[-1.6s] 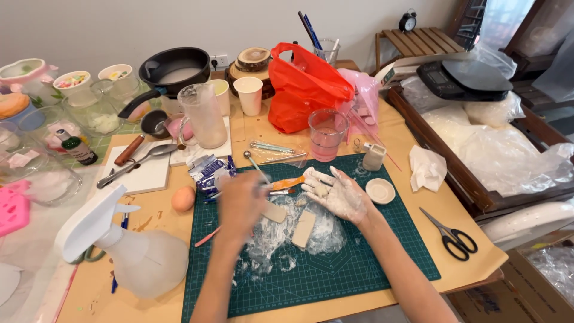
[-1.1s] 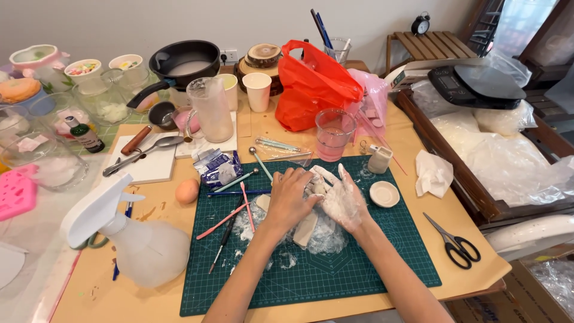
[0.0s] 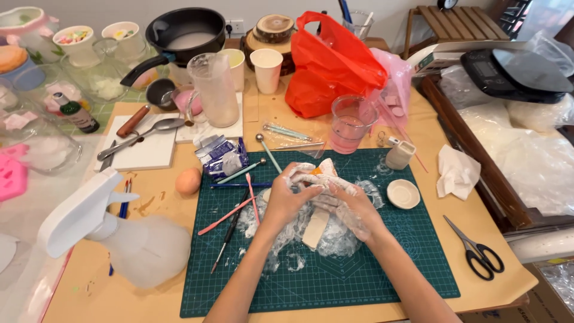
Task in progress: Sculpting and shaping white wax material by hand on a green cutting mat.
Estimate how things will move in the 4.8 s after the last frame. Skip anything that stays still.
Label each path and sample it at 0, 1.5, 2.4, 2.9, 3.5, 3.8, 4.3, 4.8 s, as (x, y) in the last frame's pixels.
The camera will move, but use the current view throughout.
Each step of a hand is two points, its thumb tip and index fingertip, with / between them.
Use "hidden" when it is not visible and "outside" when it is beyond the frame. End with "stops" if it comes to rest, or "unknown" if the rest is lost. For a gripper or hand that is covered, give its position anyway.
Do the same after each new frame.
pink plastic sculpting tool with curved tip: (226, 216) (271, 152) (356, 95) (293, 160) (282, 172) (281, 173) stops
small off-white sculpted wax piece: (321, 182) (332, 176) (330, 169) (327, 178) (326, 183) (326, 183) (324, 186) (323, 188)
left hand: (321, 190)/(314, 170) (264, 149)/(266, 146) (356, 102)/(354, 100) (285, 155)/(287, 155) (282, 172)/(281, 171) (280, 170)/(279, 170) (273, 169)/(270, 162) (274, 169)/(274, 171)
right hand: (332, 185)/(320, 181) (346, 173)/(325, 179) (346, 170)/(327, 176) (342, 174)/(321, 179) (340, 176)/(320, 185) (340, 177)/(320, 185) (334, 185)/(316, 182) (334, 191)/(319, 182)

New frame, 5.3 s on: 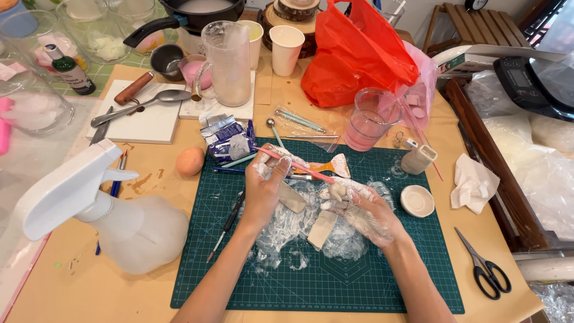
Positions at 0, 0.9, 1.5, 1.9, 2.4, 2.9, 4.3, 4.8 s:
pink plastic sculpting tool with curved tip: (294, 165) (299, 169) (301, 171) (304, 177) (315, 185) (314, 181) (308, 170) (305, 170)
small off-white sculpted wax piece: (338, 190) (339, 186) (343, 185) (347, 178) (350, 175) (349, 175) (343, 187) (344, 186)
left hand: (289, 157)/(290, 158) (294, 162)/(292, 161) (296, 164)/(293, 167) (309, 178)/(305, 183) (318, 186)/(312, 189) (317, 182)/(318, 176) (301, 164)/(298, 162) (300, 165)/(298, 161)
right hand: (351, 195)/(334, 183) (351, 190)/(336, 181) (354, 186)/(334, 180) (360, 180)/(343, 176) (363, 177)/(343, 171) (362, 178)/(342, 173) (353, 185)/(334, 180) (353, 184)/(335, 182)

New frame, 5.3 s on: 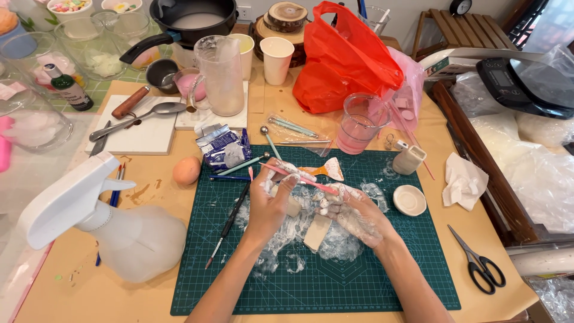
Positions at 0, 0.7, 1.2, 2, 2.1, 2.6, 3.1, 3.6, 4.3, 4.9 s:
pink plastic sculpting tool with curved tip: (300, 179) (295, 175) (298, 177) (298, 181) (295, 177) (291, 176) (283, 168) (275, 191) (265, 222) (265, 222)
small off-white sculpted wax piece: (335, 193) (339, 188) (339, 188) (333, 195) (333, 193) (331, 194) (331, 193) (344, 179) (337, 180) (340, 175)
left hand: (298, 176)/(296, 172) (293, 171)/(289, 170) (296, 175)/(293, 170) (295, 177)/(293, 171) (290, 172)/(288, 167) (288, 172)/(286, 166) (282, 162)/(284, 155) (275, 181)/(266, 169) (330, 182)/(321, 168) (334, 174)/(329, 163)
right hand: (343, 190)/(326, 189) (353, 180)/(335, 187) (353, 182)/(337, 184) (349, 190)/(333, 198) (350, 189)/(336, 192) (347, 195)/(327, 193) (345, 191)/(328, 192) (358, 177)/(341, 176) (370, 180)/(329, 176) (368, 183)/(340, 170)

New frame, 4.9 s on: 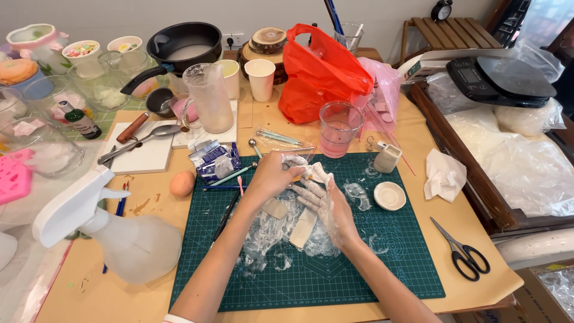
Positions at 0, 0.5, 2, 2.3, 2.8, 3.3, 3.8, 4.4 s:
left hand: (303, 171)/(300, 162) (303, 170)/(298, 163) (312, 177)/(315, 166) (307, 168)/(307, 163) (305, 174)/(306, 168) (305, 174)/(304, 168) (311, 177)/(306, 171) (308, 177)/(308, 175)
right hand: (333, 176)/(312, 169) (329, 179)/(309, 172) (328, 177)/(312, 178) (330, 178)/(315, 173) (328, 179)/(314, 172) (327, 180)/(311, 173) (332, 174)/(313, 178) (318, 187)/(317, 179)

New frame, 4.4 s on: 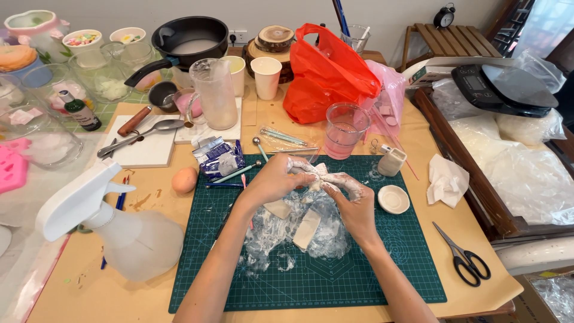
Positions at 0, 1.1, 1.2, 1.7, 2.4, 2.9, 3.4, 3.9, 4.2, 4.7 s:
small off-white sculpted wax piece: (317, 183) (312, 187) (311, 189) (311, 188) (305, 179) (314, 182) (315, 184) (314, 188) (317, 186) (339, 174)
left hand: (313, 178)/(313, 176) (310, 182)/(312, 184) (310, 183)/(311, 184) (306, 182)/(308, 176) (305, 180)/(302, 170) (308, 181)/(308, 175) (313, 188)/(311, 180) (309, 177)/(311, 183) (310, 176)/(311, 177) (300, 170)/(303, 167)
right hand: (323, 188)/(322, 181) (324, 189)/(321, 182) (324, 191)/(322, 183) (325, 188)/(319, 168) (333, 176)/(310, 174) (331, 182)/(310, 181) (329, 184)/(313, 182) (327, 185)/(310, 186) (329, 184)/(313, 185) (350, 165)/(329, 167)

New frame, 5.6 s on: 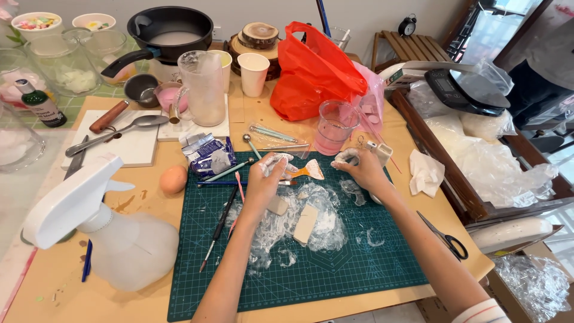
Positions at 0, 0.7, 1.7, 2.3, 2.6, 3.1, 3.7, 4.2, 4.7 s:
left hand: (286, 159)/(292, 159) (286, 163)/(294, 165) (290, 167)/(295, 167) (290, 167)/(295, 169) (290, 167)/(295, 169) (290, 167)/(294, 168) (289, 167)/(294, 168) (290, 167)/(295, 169) (295, 176)/(295, 173)
right hand: (334, 166)/(339, 162) (336, 162)/(335, 160) (336, 163)/(334, 162) (336, 163)/(334, 163) (335, 164)/(335, 163) (338, 161)/(337, 163) (340, 164)/(335, 156) (341, 167)/(337, 158) (340, 171)/(334, 174)

